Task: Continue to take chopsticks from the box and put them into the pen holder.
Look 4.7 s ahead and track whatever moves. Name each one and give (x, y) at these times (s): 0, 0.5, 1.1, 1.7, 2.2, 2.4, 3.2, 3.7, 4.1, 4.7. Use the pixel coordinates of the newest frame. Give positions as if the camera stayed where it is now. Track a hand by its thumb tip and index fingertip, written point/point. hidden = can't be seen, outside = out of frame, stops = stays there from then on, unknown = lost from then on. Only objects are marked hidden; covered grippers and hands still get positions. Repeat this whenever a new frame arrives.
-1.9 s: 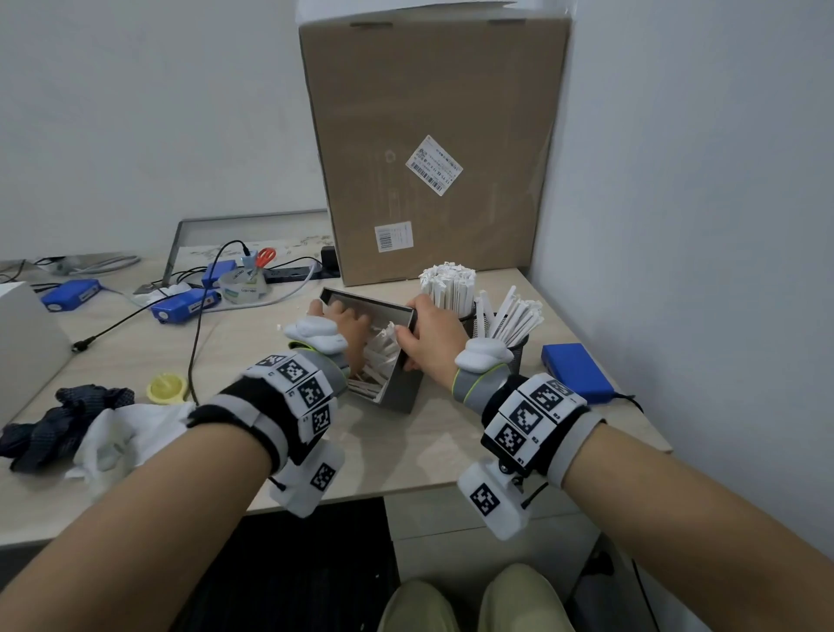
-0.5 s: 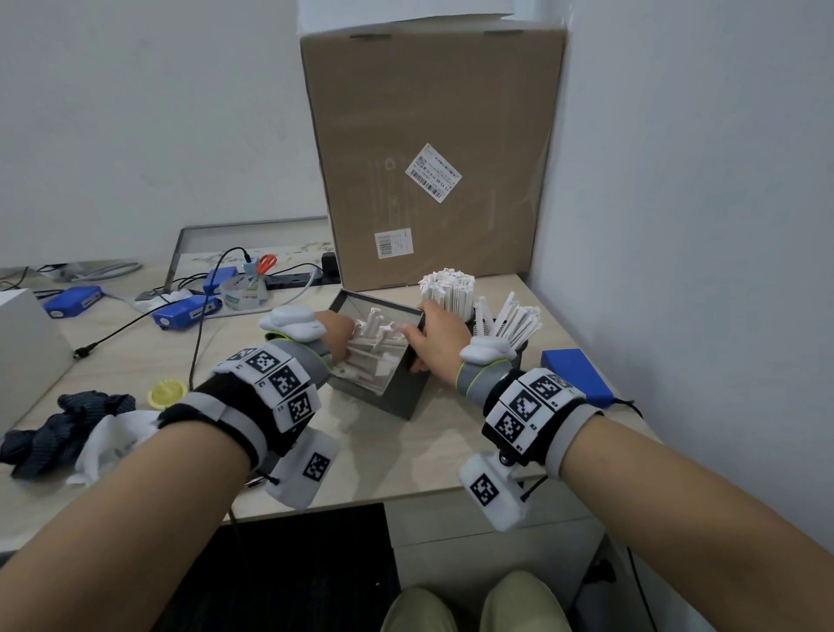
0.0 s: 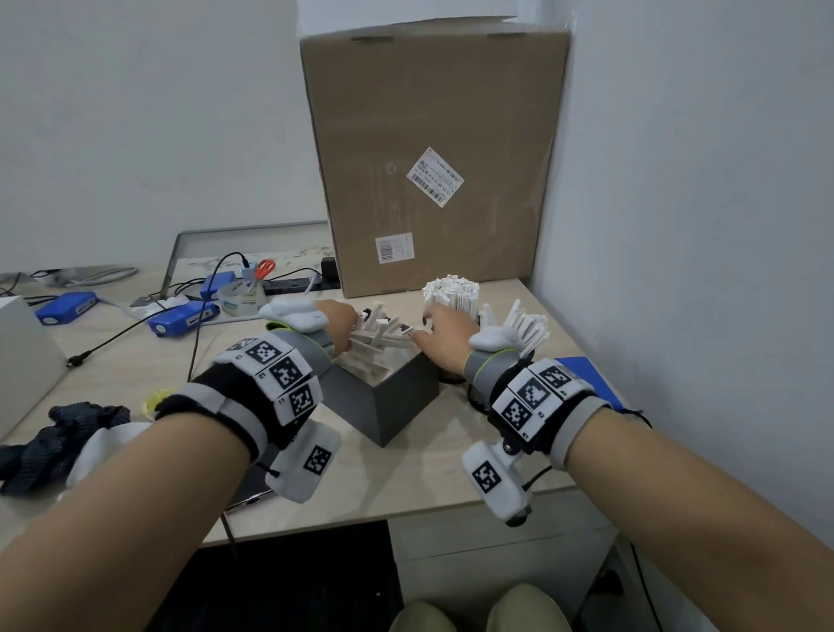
bundle of paper-wrapped chopsticks: (375, 339) (369, 330) (383, 300) (378, 291) (365, 282) (361, 280) (316, 225) (276, 235) (354, 249) (393, 249)
left hand: (349, 339)/(341, 343) (363, 334)/(358, 316) (385, 297)/(368, 214) (400, 276)/(391, 262) (378, 267)/(372, 254) (368, 264)/(366, 254) (315, 208)/(309, 205) (273, 228)/(275, 223) (360, 193)/(373, 224) (404, 236)/(411, 241)
right hand: (414, 330)/(425, 330) (353, 359)/(369, 315) (374, 314)/(373, 308) (375, 301)/(360, 288) (366, 287)/(384, 252) (375, 301)/(393, 260) (386, 300)/(404, 272) (423, 289)/(414, 309) (440, 255)/(431, 273) (449, 267)/(446, 287)

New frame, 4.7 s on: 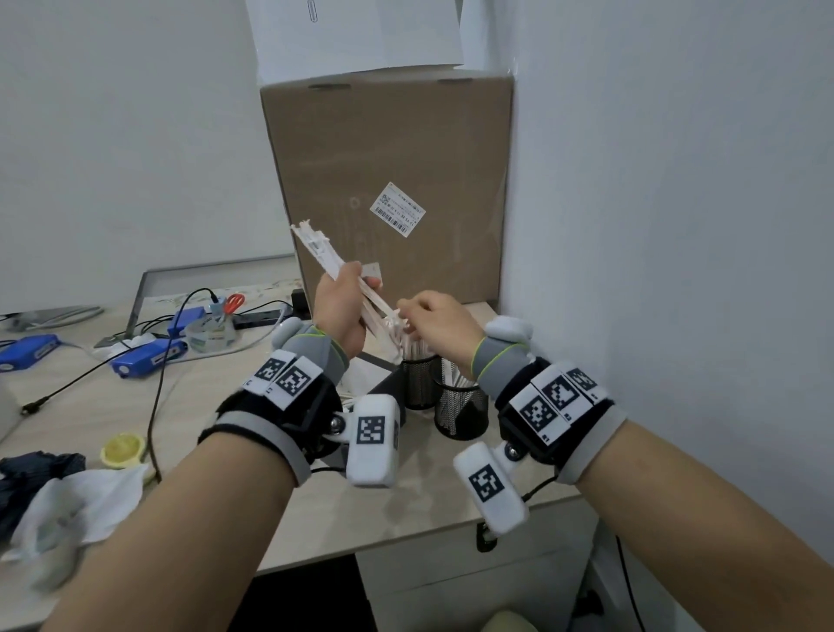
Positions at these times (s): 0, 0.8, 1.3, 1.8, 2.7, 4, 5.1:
bundle of paper-wrapped chopsticks: (348, 283) (368, 287) (434, 376) (433, 318) (508, 326) (482, 370) (473, 393)
left hand: (359, 270)/(366, 274) (403, 262)/(400, 289) (493, 355)/(455, 376) (465, 308)/(460, 319) (485, 384)/(424, 339) (485, 394)/(435, 357) (477, 383)/(464, 376)
right hand: (401, 298)/(402, 317) (433, 278)/(404, 299) (389, 261)/(392, 311) (425, 274)/(428, 260) (509, 293)/(492, 307) (465, 339)/(515, 315) (449, 346)/(447, 325)

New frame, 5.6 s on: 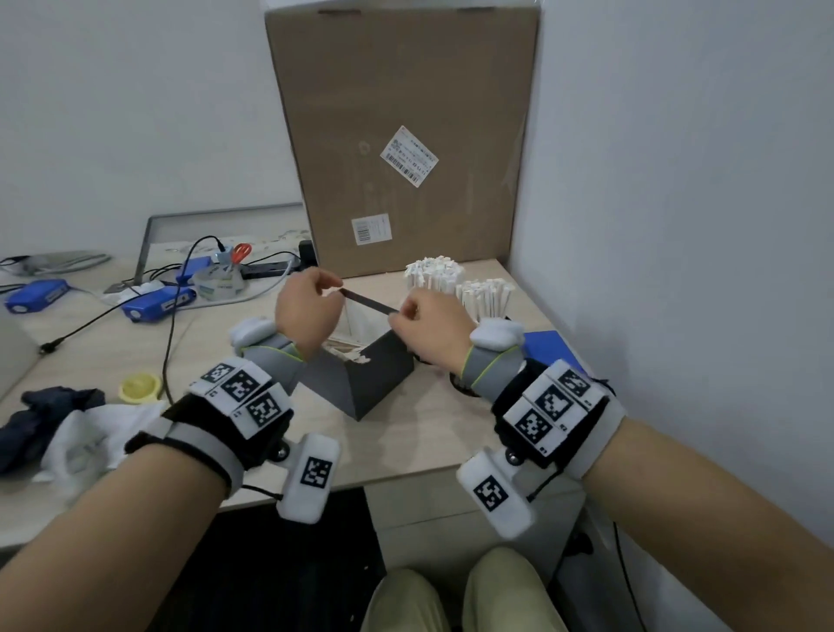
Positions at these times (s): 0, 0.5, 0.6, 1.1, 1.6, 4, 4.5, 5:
dark gray open box: (354, 358) (344, 352) (343, 352) (346, 338) (343, 371) (295, 361) (297, 357) (316, 343)
bundle of paper-wrapped chopsticks: (341, 349) (341, 349) (341, 349) (329, 328) (329, 357) hidden hidden (321, 337)
left hand: (335, 292)/(344, 281) (323, 337)/(287, 307) (321, 337)/(282, 304) (321, 359)/(289, 304) (349, 343)/(334, 312) unknown
right hand: (397, 314)/(401, 324) (380, 313)/(401, 319) (378, 323)/(397, 324) (380, 308)/(399, 300) (384, 342)/(393, 364) (372, 315)/(373, 308) (373, 310)/(373, 305) (383, 299)/(384, 308)

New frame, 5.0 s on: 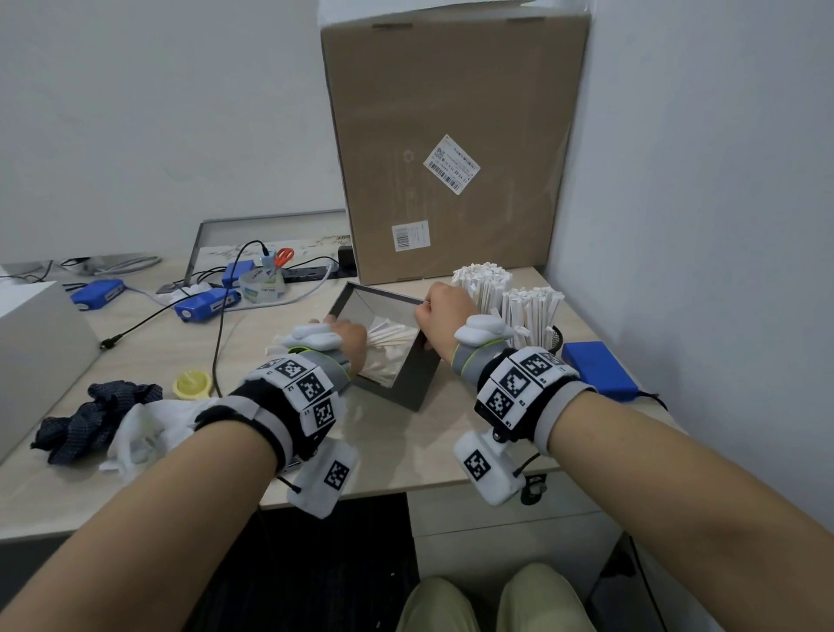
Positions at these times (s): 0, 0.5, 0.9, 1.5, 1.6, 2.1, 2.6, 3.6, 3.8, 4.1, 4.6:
dark gray open box: (386, 347) (379, 357) (366, 342) stops
bundle of paper-wrapped chopsticks: (371, 341) (350, 278) (351, 287) (358, 314) (350, 317) (348, 338) (384, 344) (336, 300) (380, 287) (426, 301) (487, 369)
white paper wrapper scrap: hidden hidden (390, 246) (433, 303) (434, 322) (402, 406) stops
white paper wrapper scrap: hidden hidden hidden (379, 321) (369, 320) (368, 335) (407, 345) (442, 434) stops
left hand: (357, 348)/(357, 355) (349, 291)/(347, 289) (378, 274)/(379, 279) (379, 298)/(393, 307) (369, 296)/(380, 304) (367, 315)/(377, 315) (402, 319)/(416, 330) (345, 261)/(363, 281) (396, 244)/(408, 269) (460, 277)/(467, 312) (521, 350)/(508, 378)
right hand: (430, 305)/(430, 314) (422, 325)/(431, 339) (407, 261)/(414, 297) (440, 300)/(431, 301) (440, 317)/(437, 320) (415, 383)/(413, 385) (411, 331)/(417, 347) (454, 322)/(425, 344) (481, 303)/(416, 328) (491, 293)/(434, 307) (428, 281)/(432, 307)

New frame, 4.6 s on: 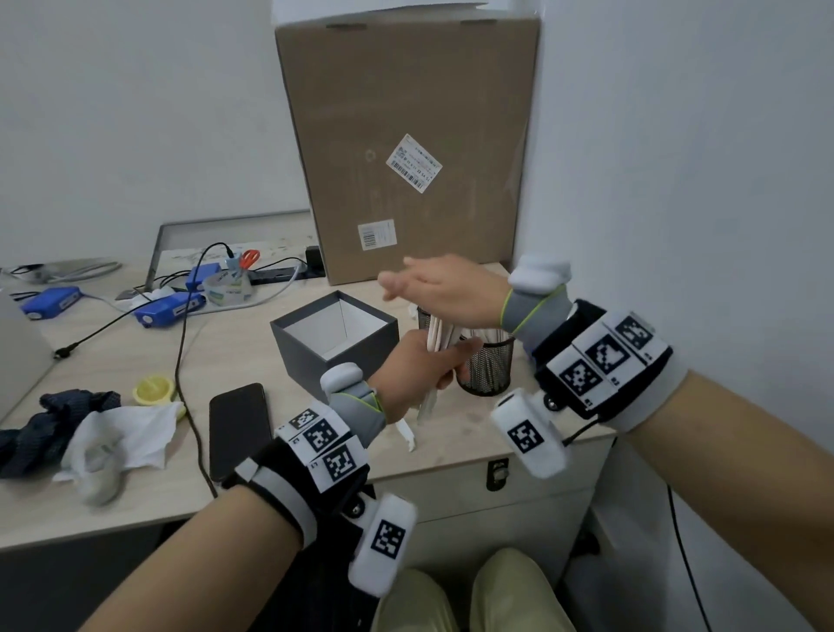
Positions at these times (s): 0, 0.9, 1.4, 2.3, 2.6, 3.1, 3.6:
bundle of paper-wrapped chopsticks: (437, 358) (562, 268) (540, 282) (499, 307) stops
white paper wrapper scrap: hidden hidden hidden hidden hidden (434, 232) (385, 316)
left hand: (475, 340)/(463, 368) (490, 327)/(478, 309) (492, 337)/(456, 313) (409, 309)/(411, 306) (412, 303)/(414, 308) (427, 236)/(432, 243) (356, 296)/(366, 287)
right hand: (380, 276)/(389, 302) (557, 237)/(548, 259) (532, 253)/(529, 272) (473, 278)/(514, 249) (478, 258)/(500, 247) (452, 242)/(450, 215) (398, 316)/(396, 328)

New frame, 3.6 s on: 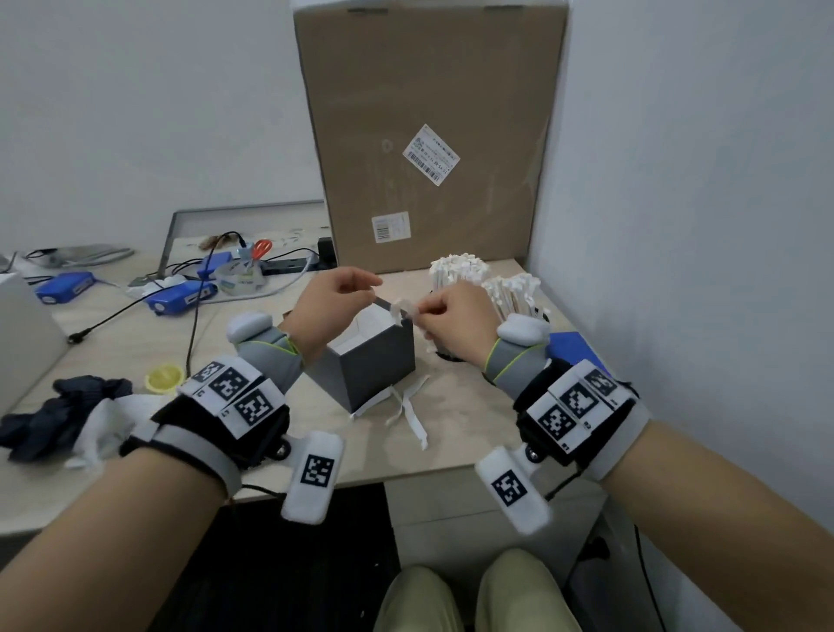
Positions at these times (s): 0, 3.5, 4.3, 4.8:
dark gray open box: (365, 354) (350, 356) (346, 353) (350, 348)
small bundle of paper-wrapped chopsticks: hidden (378, 365) (382, 363) (352, 345)
white paper wrapper scrap: (403, 310) (420, 402) stops
left hand: (373, 289)/(384, 280) (351, 383)/(352, 386) (403, 368)/(395, 375) (364, 345)/(360, 370)
right hand: (415, 311)/(413, 323) (404, 321)/(398, 319) (401, 314)/(395, 308) (410, 310)/(402, 311)

